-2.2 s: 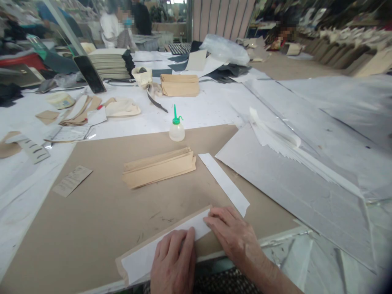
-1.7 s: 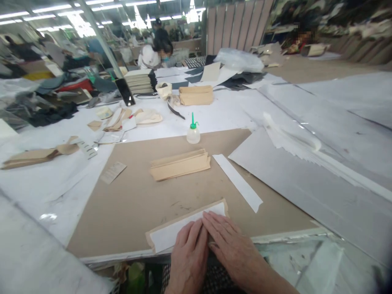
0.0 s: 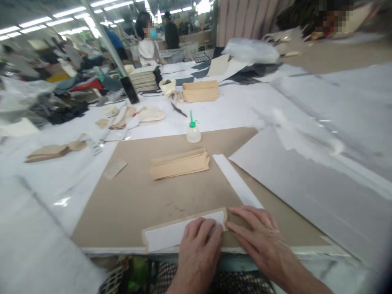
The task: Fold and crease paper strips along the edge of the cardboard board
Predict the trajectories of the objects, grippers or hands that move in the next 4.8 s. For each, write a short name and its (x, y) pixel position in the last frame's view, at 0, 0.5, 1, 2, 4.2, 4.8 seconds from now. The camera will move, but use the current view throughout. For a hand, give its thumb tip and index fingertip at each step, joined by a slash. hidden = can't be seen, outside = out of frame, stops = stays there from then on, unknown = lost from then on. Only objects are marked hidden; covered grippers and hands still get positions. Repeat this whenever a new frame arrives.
left hand: (221, 239)/(224, 228) (220, 238)/(219, 228) (177, 241)/(184, 237) unknown
right hand: (243, 232)/(228, 225) (238, 235)/(226, 223) (218, 247)/(208, 234) (183, 256)/(183, 245) (246, 241)/(238, 231) (246, 236)/(230, 225)

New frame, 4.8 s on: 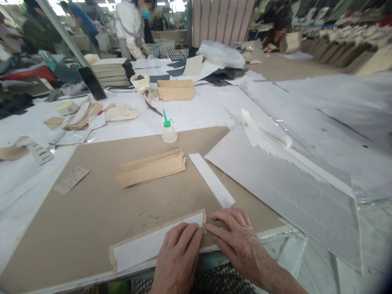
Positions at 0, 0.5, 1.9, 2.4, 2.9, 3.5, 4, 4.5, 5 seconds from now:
left hand: (197, 245)/(203, 230) (196, 244)/(202, 231) (195, 247)/(201, 233) (195, 250)/(200, 236) (196, 251)/(201, 235) (191, 234)/(200, 224) (192, 234)/(200, 222) (190, 233)/(199, 219) (189, 233)/(198, 218)
right hand: (219, 233)/(204, 225) (219, 231)/(202, 224) (215, 228)/(200, 229) (210, 227)/(200, 229) (211, 227)/(200, 236) (218, 225)/(201, 224) (211, 223)/(198, 219) (217, 218)/(202, 212) (210, 216)/(198, 213)

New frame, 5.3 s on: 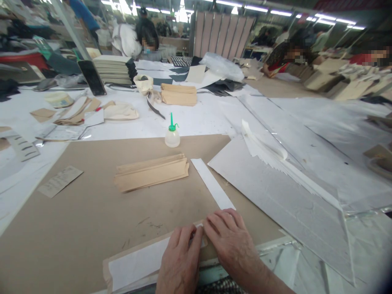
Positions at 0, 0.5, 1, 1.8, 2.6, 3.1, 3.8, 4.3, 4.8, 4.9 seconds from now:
tan strip with white paper backing: (157, 256) (158, 258) (157, 257) (157, 258) (150, 258) (159, 249) (161, 247) (161, 247) (163, 244) (164, 244)
left hand: (192, 244)/(203, 229) (195, 243)/(203, 231) (194, 243)/(203, 232) (193, 240)/(200, 234) (117, 261)/(115, 266) (93, 280)/(102, 250) (99, 286)/(107, 274) outside/(108, 275) outside/(115, 271) outside/(115, 270)
right hand: (210, 229)/(204, 225) (222, 234)/(209, 229) (218, 233)/(205, 230) (222, 233)/(208, 223) (181, 239)/(178, 222) (136, 275)/(122, 276) (130, 282)/(108, 283) (131, 280)/(108, 282) stops

